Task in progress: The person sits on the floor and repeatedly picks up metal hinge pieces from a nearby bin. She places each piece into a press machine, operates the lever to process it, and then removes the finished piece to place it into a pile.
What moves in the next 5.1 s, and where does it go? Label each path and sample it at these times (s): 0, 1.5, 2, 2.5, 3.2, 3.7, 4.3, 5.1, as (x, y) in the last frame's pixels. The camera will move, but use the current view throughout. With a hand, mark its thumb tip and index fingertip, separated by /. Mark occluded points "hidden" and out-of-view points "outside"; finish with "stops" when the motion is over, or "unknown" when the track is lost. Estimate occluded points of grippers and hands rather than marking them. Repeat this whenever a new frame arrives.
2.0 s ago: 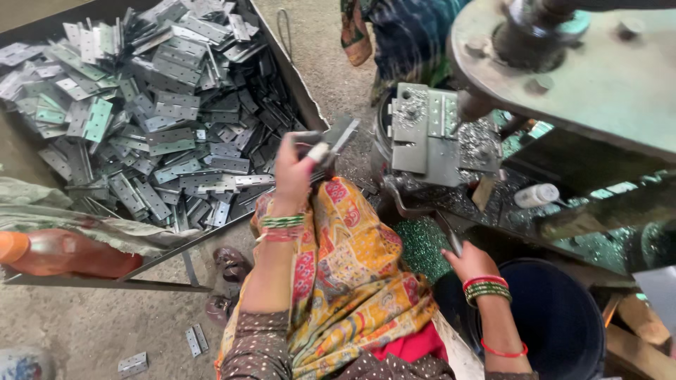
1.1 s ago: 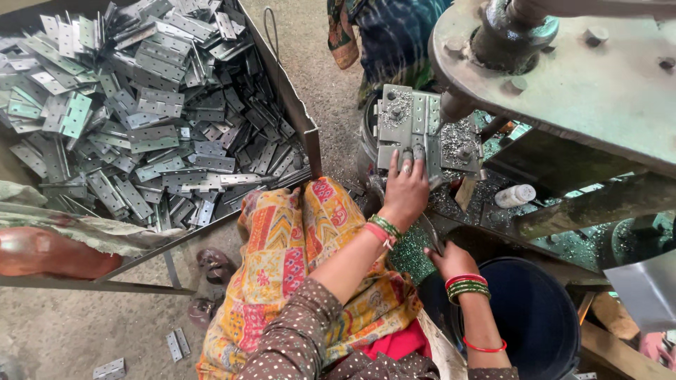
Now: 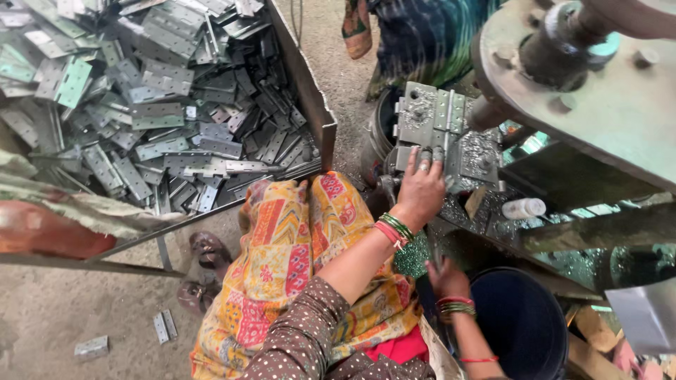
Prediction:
steel hinge: (445, 151) (446, 137) (444, 137) (445, 134) (443, 142) (457, 181) (434, 170) (443, 158)
left hand: (438, 182)/(435, 165) (439, 167)/(436, 159) (435, 174)/(432, 165) (436, 174)/(435, 172) (434, 186)/(432, 181) (462, 194)/(460, 194) (443, 192)/(430, 162) (438, 186)/(437, 168)

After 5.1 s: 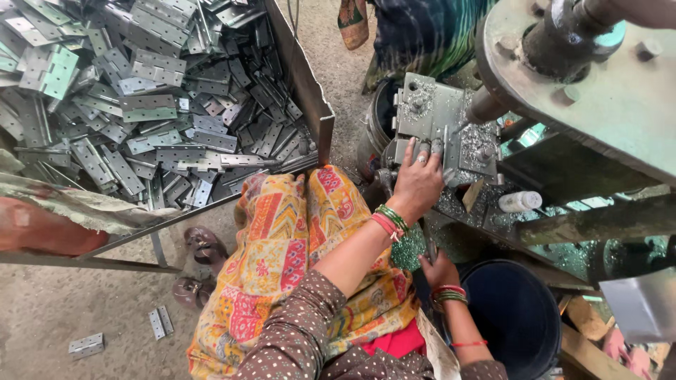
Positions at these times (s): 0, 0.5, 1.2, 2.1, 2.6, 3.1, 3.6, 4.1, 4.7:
metal press lever: (426, 232) (429, 235) (428, 233) (426, 231) (436, 211) (447, 220) (437, 220) stops
steel hinge: (444, 147) (447, 138) (447, 123) (440, 110) (446, 113) (446, 113) (446, 113) (446, 113) (446, 105)
steel hinge: hidden hidden hidden hidden hidden (156, 140) (373, 104) (437, 155) (443, 146)
left hand: (439, 175)/(438, 157) (438, 167)/(435, 156) (439, 160)/(436, 148) (437, 166)/(431, 168) (219, 138)/(205, 128) (178, 148)/(179, 145) (366, 127)/(365, 125) (435, 185)/(429, 156) (439, 168)/(435, 152)
right hand: (424, 256)/(437, 256) (424, 257)/(435, 256) (426, 254)/(436, 255) (425, 253)/(436, 252) (438, 244)/(450, 246) (444, 249)/(454, 254) (435, 248)/(450, 250) stops

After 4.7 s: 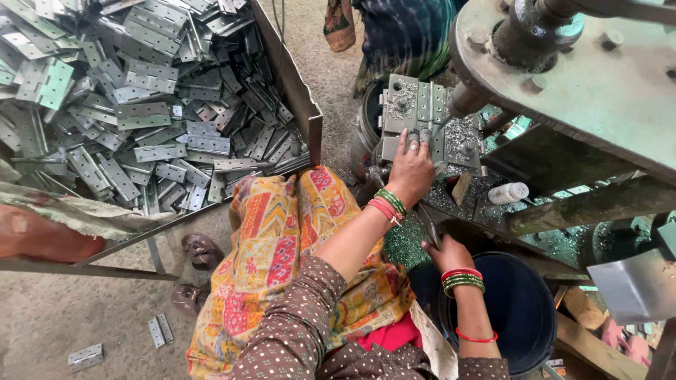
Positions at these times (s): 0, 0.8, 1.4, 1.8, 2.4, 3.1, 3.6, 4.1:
metal press lever: (426, 221) (431, 225) (431, 222) (420, 226) (416, 232) (433, 222) stops
steel hinge: (431, 103) (432, 94) (435, 88) hidden hidden hidden hidden hidden
steel hinge: (430, 144) (432, 134) (434, 126) (433, 116) (436, 110) (438, 168) (425, 136) (417, 142)
left hand: (426, 165)/(422, 150) (432, 162)/(427, 148) (432, 161)/(426, 150) (425, 157)/(422, 148) (426, 147)/(425, 143) (431, 187)/(431, 178) (428, 145)/(426, 141) (412, 158)/(399, 132)
right hand: (424, 245)/(442, 247) (427, 251)/(445, 253) (430, 248)/(448, 245) (414, 249)/(424, 250) (412, 251)/(422, 250) (428, 238)/(444, 235) (425, 242)/(442, 241) (426, 244)/(444, 238)

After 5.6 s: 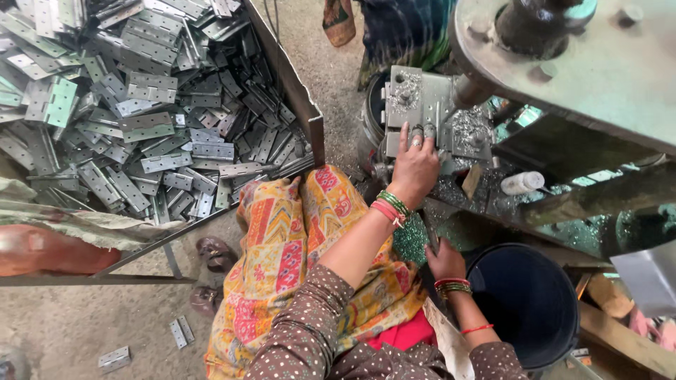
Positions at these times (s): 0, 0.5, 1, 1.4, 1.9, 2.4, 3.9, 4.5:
metal press lever: (428, 225) (433, 232) (436, 221) (430, 227) (433, 227) (433, 227) (438, 213) (434, 220)
steel hinge: (436, 125) (436, 123) (435, 121) (437, 115) (439, 114) (438, 103) (429, 109) (429, 109)
steel hinge: hidden hidden hidden hidden hidden hidden (198, 140) (396, 143)
left hand: (432, 160)/(427, 156) (432, 156)/(429, 151) (432, 160)/(427, 157) (432, 157)/(429, 152) (440, 153)/(429, 147) (438, 145)/(430, 141) (211, 147)/(204, 143) (401, 167)/(406, 154)
right hand: (423, 250)/(434, 250) (432, 249)/(446, 252) (432, 246)/(450, 249) (425, 249)/(434, 250) (430, 248)/(446, 248) (427, 249)/(442, 250) (438, 243)/(448, 249) (432, 242)/(449, 243)

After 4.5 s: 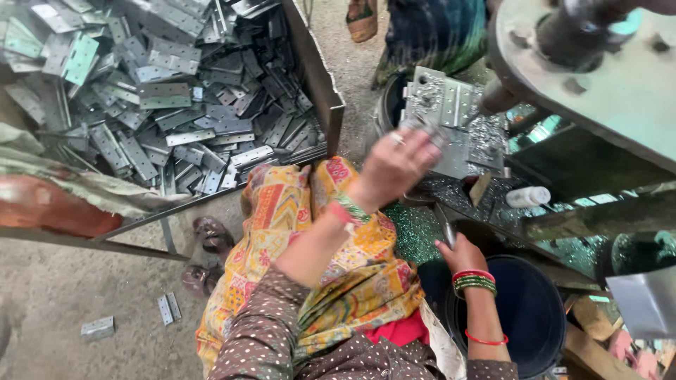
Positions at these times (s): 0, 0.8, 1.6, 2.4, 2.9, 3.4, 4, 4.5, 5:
metal press lever: (443, 220) (428, 229) (437, 222) (430, 230) (438, 225) (440, 228) (451, 222) stops
steel hinge: (456, 107) (461, 100) (467, 80) hidden hidden hidden hidden hidden hidden
steel hinge: (425, 135) (451, 142) (459, 122) (457, 119) (463, 106) (462, 110) (461, 127) (470, 158) (444, 136)
left hand: (426, 160)/(433, 147) (445, 166)/(444, 151) (450, 158)/(447, 146) (450, 156)/(447, 144) (454, 137)/(452, 124) (454, 145)/(451, 139) (465, 165)/(458, 155) (478, 170)/(477, 164) (437, 152)/(432, 128)
right hand: (437, 242)/(454, 244) (426, 248)/(437, 249) (427, 246)/(437, 249) (426, 249)/(437, 251) (431, 245)/(444, 246) (432, 247)/(447, 252) (445, 242)/(460, 245) stops

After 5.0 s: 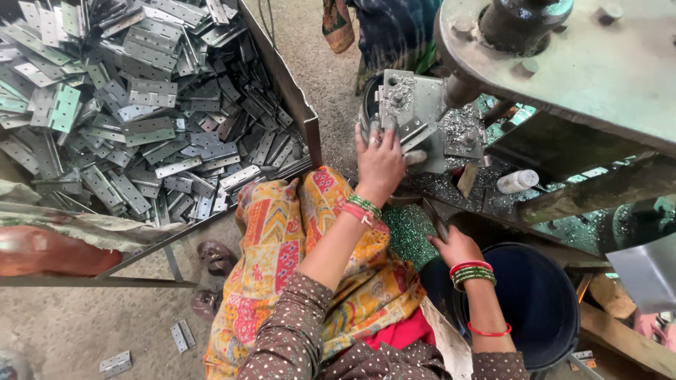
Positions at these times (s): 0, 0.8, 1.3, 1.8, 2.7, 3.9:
steel hinge: (415, 135) (426, 139) (426, 133) (430, 124) (429, 111) (427, 106)
left hand: (405, 153)/(395, 130) (429, 163)/(420, 146) (427, 168)/(419, 155) (425, 154)/(420, 144) (425, 153)/(421, 145) (220, 159)/(209, 147)
right hand: (430, 239)/(447, 239) (429, 238)/(448, 239) (420, 245)/(435, 242) (422, 247)/(432, 246) (424, 244)/(437, 242) (435, 242)/(455, 246)

